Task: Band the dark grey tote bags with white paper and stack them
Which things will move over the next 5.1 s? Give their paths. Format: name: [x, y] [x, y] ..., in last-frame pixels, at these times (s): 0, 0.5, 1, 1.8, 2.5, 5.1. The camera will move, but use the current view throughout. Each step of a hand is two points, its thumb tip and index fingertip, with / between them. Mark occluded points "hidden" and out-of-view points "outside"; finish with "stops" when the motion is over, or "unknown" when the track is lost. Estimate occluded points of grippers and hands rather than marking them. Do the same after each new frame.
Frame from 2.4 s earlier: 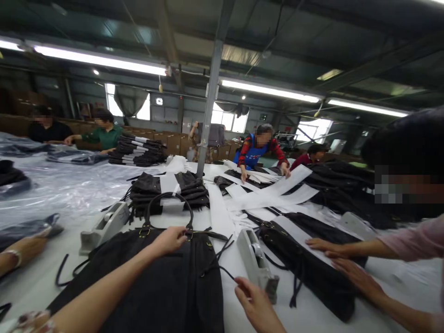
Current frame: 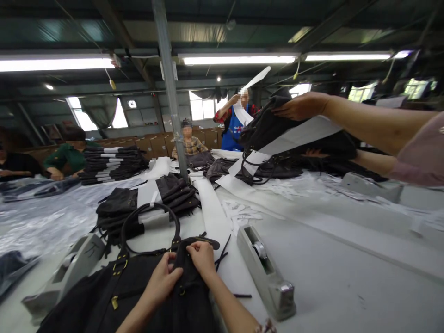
dark grey tote bag: [135, 301] [132, 309] [123, 321] [124, 319] [131, 319] [125, 319]
left hand: [184, 267]/[180, 258] [173, 264]/[174, 252] [163, 258]/[166, 246] [188, 265]/[186, 250] [185, 261]/[183, 249] [209, 291]/[207, 272]
right hand: [189, 246]/[188, 249] [204, 248]/[202, 258] unknown

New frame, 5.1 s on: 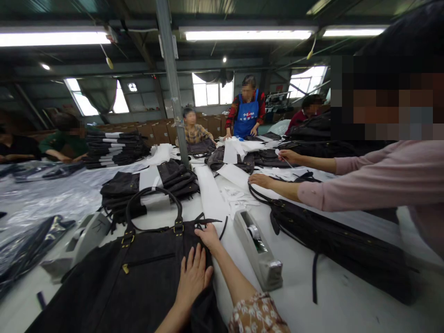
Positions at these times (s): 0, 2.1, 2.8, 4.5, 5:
dark grey tote bag: [132, 282] [132, 324] outside [116, 274] [122, 317]
left hand: [206, 264]/[205, 248] [204, 263]/[199, 245] outside outside outside

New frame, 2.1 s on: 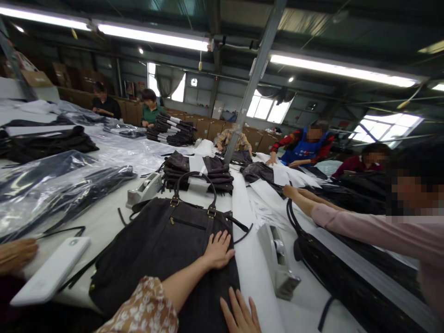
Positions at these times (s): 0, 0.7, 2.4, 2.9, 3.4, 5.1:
dark grey tote bag: [173, 259] [173, 263] [183, 220] [180, 249] [181, 241] [180, 244]
left hand: [235, 248]/[230, 234] [103, 327]/[138, 275] [135, 261]/[137, 250] [142, 284]/[154, 248] [158, 254]/[159, 257] [142, 259]/[153, 257]

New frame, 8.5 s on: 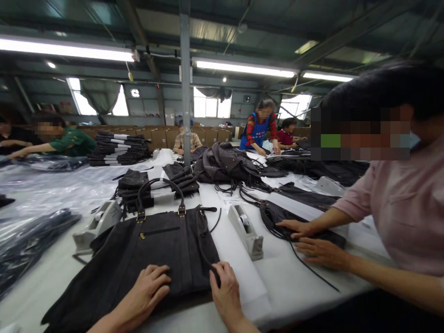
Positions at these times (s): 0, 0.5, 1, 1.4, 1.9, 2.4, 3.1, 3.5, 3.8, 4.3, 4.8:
dark grey tote bag: [146, 259] [147, 256] [152, 257] [157, 250] [158, 246] [158, 245] [155, 243] [159, 240] [157, 242] stops
left hand: [169, 286]/[173, 284] [191, 259]/[187, 273] [204, 243]/[199, 255] [200, 242]/[194, 244] [197, 238]/[195, 241] [183, 238]/[183, 231] [178, 238]/[179, 232] [183, 236]/[183, 232] [186, 235]/[186, 233] [187, 232]/[185, 225] [188, 232]/[186, 224]
right hand: [216, 271]/[210, 267] [211, 272]/[204, 256] [191, 295]/[195, 271] [225, 245]/[220, 233] [205, 239]/[197, 235] [205, 229]/[200, 235] [207, 229]/[206, 228] [211, 214]/[209, 219] [196, 228]/[192, 221] [197, 215]/[197, 204] [196, 213]/[190, 209]

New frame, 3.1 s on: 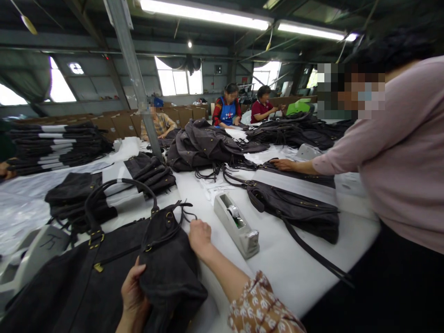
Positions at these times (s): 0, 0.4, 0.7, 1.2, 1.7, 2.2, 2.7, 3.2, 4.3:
dark grey tote bag: [111, 282] [114, 279] [114, 279] [110, 278] [112, 278] [113, 276] [113, 280] [111, 285] [98, 293]
left hand: [147, 264]/[149, 252] [153, 261]/[154, 251] [157, 258]/[159, 252] [159, 252]/[157, 240] [160, 251]/[158, 237] [174, 256]/[173, 238] [168, 254]/[168, 236] [172, 256]/[172, 237] [171, 253]/[176, 240]
right hand: [189, 232]/[188, 231] [191, 216]/[190, 221] [175, 235]/[169, 227] [173, 218]/[172, 204] [173, 216]/[164, 213] [170, 214]/[167, 215] [195, 232]/[192, 237] [178, 267]/[179, 261] [190, 301]/[183, 273]

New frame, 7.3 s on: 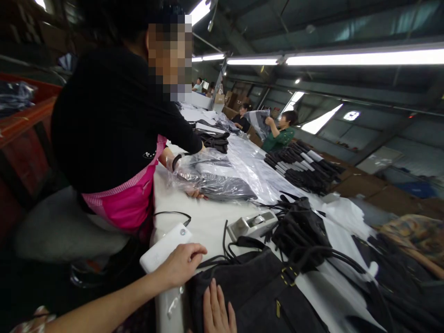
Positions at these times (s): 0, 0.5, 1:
dark grey tote bag: hidden [260, 312] [265, 326]
left hand: [205, 256]/[212, 256] [228, 287]/[234, 288] [247, 287]/[261, 277]

